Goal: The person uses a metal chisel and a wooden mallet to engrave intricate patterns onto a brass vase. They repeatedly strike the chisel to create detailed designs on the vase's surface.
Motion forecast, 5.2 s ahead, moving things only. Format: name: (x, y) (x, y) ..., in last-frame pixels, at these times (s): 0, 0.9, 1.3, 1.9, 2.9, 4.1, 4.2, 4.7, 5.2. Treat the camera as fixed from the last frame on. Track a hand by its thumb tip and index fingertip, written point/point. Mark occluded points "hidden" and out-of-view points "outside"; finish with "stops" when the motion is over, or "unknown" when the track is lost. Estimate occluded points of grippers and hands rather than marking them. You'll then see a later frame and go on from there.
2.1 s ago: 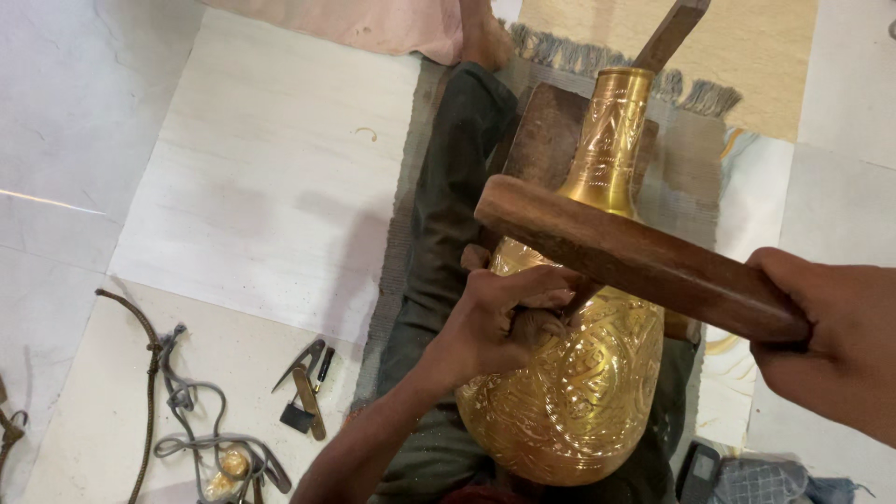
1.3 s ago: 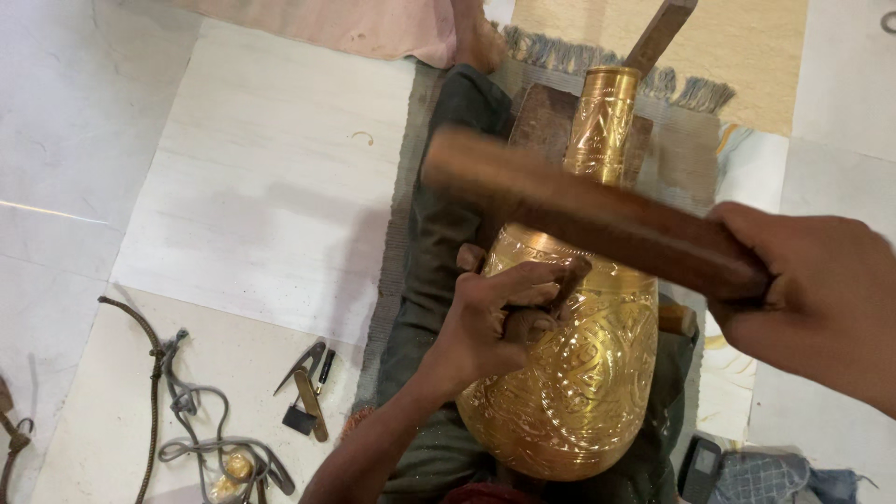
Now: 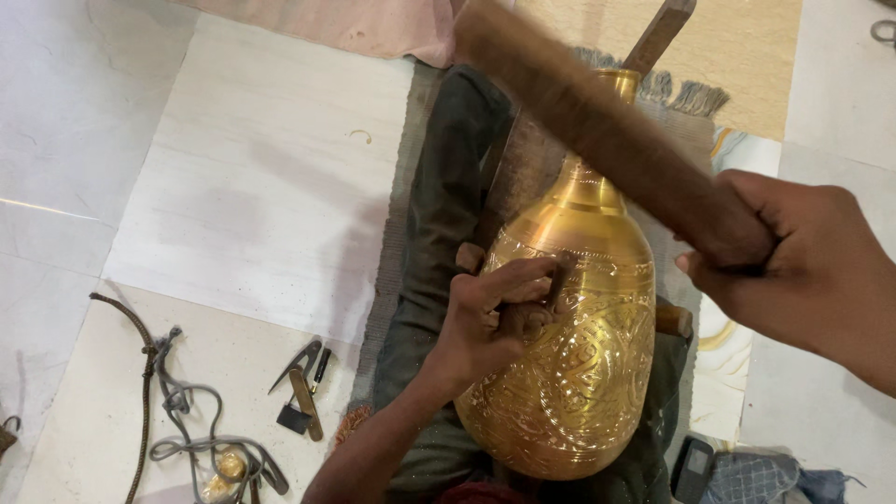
wooden mallet: (613, 134) (580, 169) (563, 232) (563, 124) (571, 118) (568, 127) (564, 218) (547, 207) (537, 215)
metal chisel: (557, 283) (554, 275) (551, 287) (544, 274) (542, 272) (552, 272) (552, 281) stops
left hand: (524, 328)/(551, 258) (539, 305)/(549, 256) (536, 304)/(546, 259) (520, 307)/(534, 255) (524, 306)/(532, 250) (537, 318)/(540, 253) stops
right hand: (687, 280)/(702, 248) (678, 272)/(676, 233) (717, 299)/(701, 270) (658, 248)/(667, 221) (658, 256)/(662, 230) (677, 255)/(679, 221) (704, 266)/(697, 236) (701, 265)/(687, 228) (692, 263)/(680, 234)

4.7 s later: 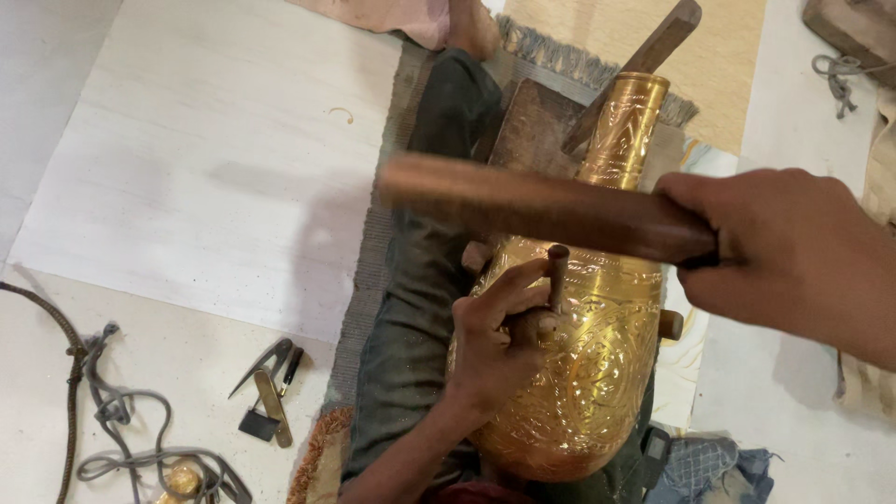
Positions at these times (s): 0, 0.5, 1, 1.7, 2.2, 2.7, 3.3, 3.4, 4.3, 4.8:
wooden mallet: (550, 210) (543, 218) (538, 161) (519, 141) (511, 145) (525, 240) (487, 163) (513, 238) (498, 147) (494, 189)
metal chisel: (556, 280) (553, 284) (545, 284) (541, 286) (539, 281) (539, 294) (534, 282) (537, 292) (531, 285) (530, 281)
left hand: (536, 319)/(547, 261) (533, 325)/(545, 258) (526, 311)/(541, 256) (530, 316)/(541, 267) (529, 308)/(534, 259) (520, 311)/(531, 265) (525, 313)/(532, 262) (525, 318)/(533, 263) (525, 312)/(528, 267) (520, 308)/(528, 258)
right hand: (699, 276)/(686, 239) (693, 274)/(683, 246) (662, 266)/(669, 240) (644, 262)/(646, 228) (649, 257)/(652, 231) (676, 281)/(661, 246) (639, 250)/(633, 223) (654, 272)/(637, 233) (629, 254)/(619, 223) (655, 253)/(644, 215)

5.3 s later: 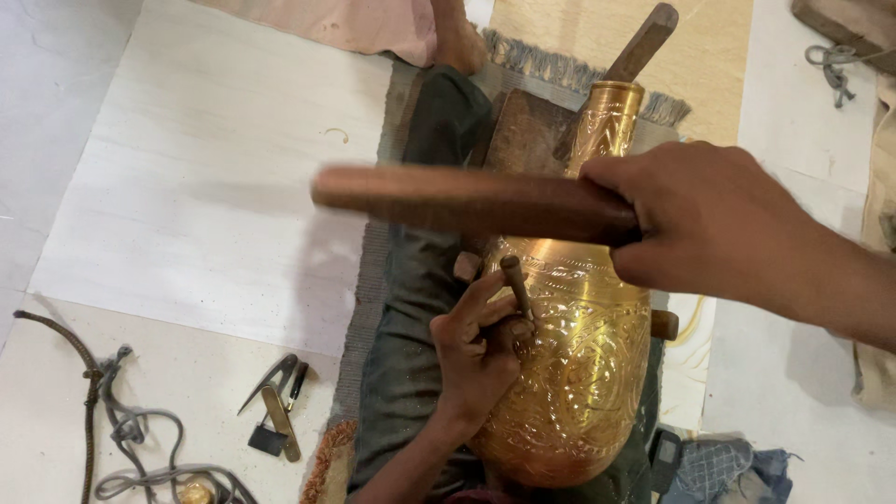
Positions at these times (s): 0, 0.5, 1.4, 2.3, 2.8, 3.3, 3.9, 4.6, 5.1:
wooden mallet: (477, 203) (465, 199) (490, 239) (446, 171) (487, 252) (480, 254) (441, 213) (455, 236) (436, 190)
left hand: (506, 318)/(517, 268) (515, 320)/(514, 273) (512, 321)/(514, 275) (510, 320)/(509, 271) (509, 322)/(510, 273) (509, 324)/(513, 273) (506, 320)/(506, 279) (515, 331)/(502, 278) (517, 332)/(511, 290)
right hand: (629, 256)/(609, 210) (620, 249)/(614, 213) (628, 256)/(618, 229) (602, 251)/(602, 229) (606, 270)/(600, 243) (610, 268)/(603, 242) (595, 256)/(575, 222) (595, 247)/(592, 226) (603, 262)/(592, 240)

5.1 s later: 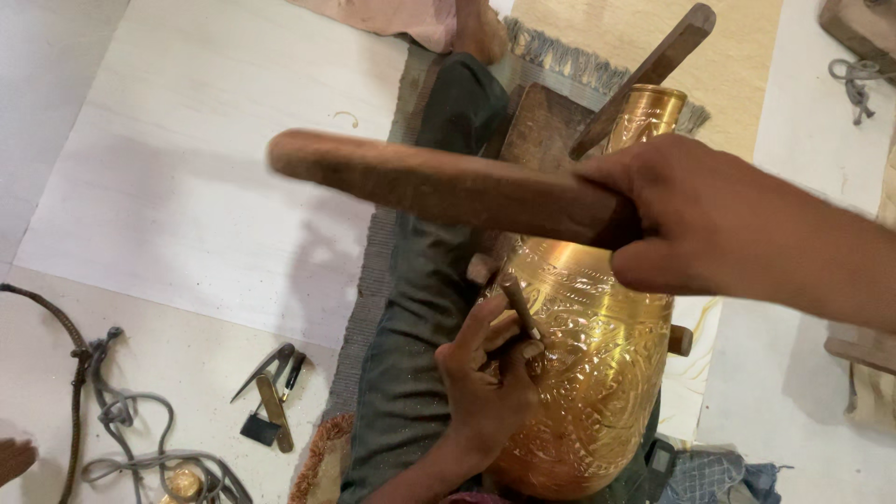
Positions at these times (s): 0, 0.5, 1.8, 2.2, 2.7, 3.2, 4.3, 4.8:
wooden mallet: (456, 188) (773, 321) (772, 386) (793, 380) (754, 375) (766, 364) (708, 317) (700, 290)
metal chisel: (522, 309) (549, 281) (640, 330) (632, 330) (623, 329) (609, 310) (560, 297) (544, 291)
left hand: (527, 338)/(524, 295) (555, 318)/(554, 275) (584, 341)/(648, 313) (582, 337)/(642, 313) (571, 334)/(626, 310) (553, 332)/(606, 292) (533, 307)/(578, 282) (515, 303)/(548, 282)
right hand: (628, 275)/(617, 250) (675, 404)/(700, 364) (765, 432)/(804, 373) (781, 421)/(817, 358) (788, 414)/(823, 349) (794, 408)/(821, 341) (791, 390)/(771, 307) (799, 363)/(753, 273)

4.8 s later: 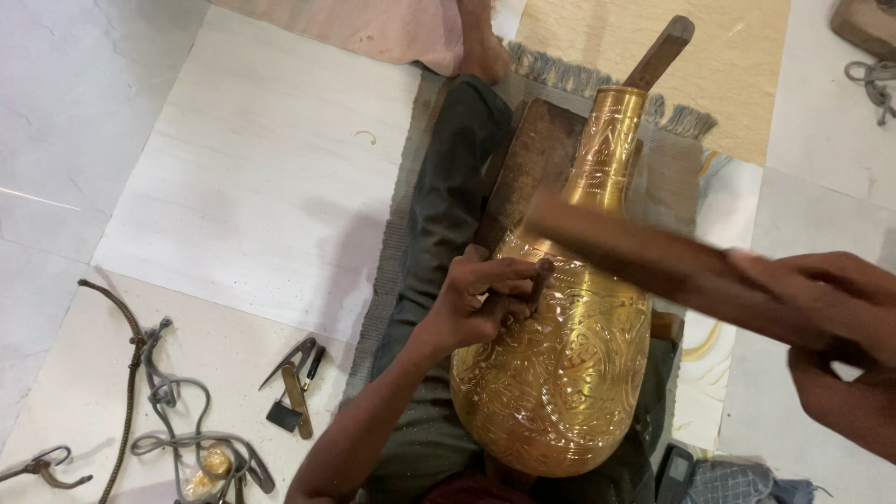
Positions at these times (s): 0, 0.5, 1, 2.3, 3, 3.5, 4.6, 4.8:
wooden mallet: (693, 277) (721, 387) (696, 372) (610, 231) (514, 188) (523, 228) (534, 231) (532, 228)
metal chisel: (539, 281) (495, 245) (416, 257) (520, 278) (521, 279) (535, 285) (545, 283) (551, 280)
left hand: (513, 295)/(541, 272) (518, 281)/(507, 241) (436, 275)/(421, 251) (548, 301)/(528, 267) (545, 300)/(518, 264) (549, 305)/(531, 262) (551, 299)/(533, 255) (552, 300)/(545, 257)
right hand: (798, 348)/(741, 257) (658, 440)/(661, 433) (630, 427)/(643, 418) (699, 326)/(699, 262) (637, 260)/(636, 213) (681, 228)/(669, 213) (683, 237)/(675, 215) (682, 245)/(673, 221)

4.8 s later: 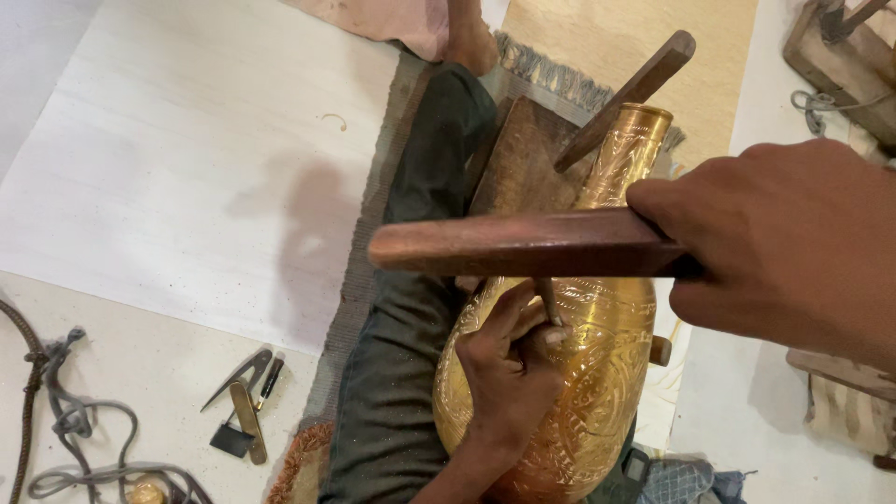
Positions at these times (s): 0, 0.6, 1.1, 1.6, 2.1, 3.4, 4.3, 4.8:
wooden mallet: (532, 245) (530, 166) (561, 234) (541, 221) (427, 231) (426, 223) (473, 220) (527, 248)
metal chisel: (549, 301) (545, 295) (556, 295) (483, 303) (489, 308) (501, 301) (512, 299) (512, 303)
left hand: (548, 322)/(544, 277) (551, 323)/(543, 280) (557, 329)/(557, 286) (513, 327)/(488, 288) (510, 332)/(487, 293) (522, 326)/(504, 291) (521, 326)/(524, 290) (526, 320)/(518, 280)
right hand: (692, 278)/(683, 251) (692, 279)/(678, 250) (725, 288)/(710, 264) (675, 277)/(664, 258) (584, 269)/(574, 236) (571, 252)/(573, 229) (637, 250)/(634, 234) (683, 267)/(666, 238)

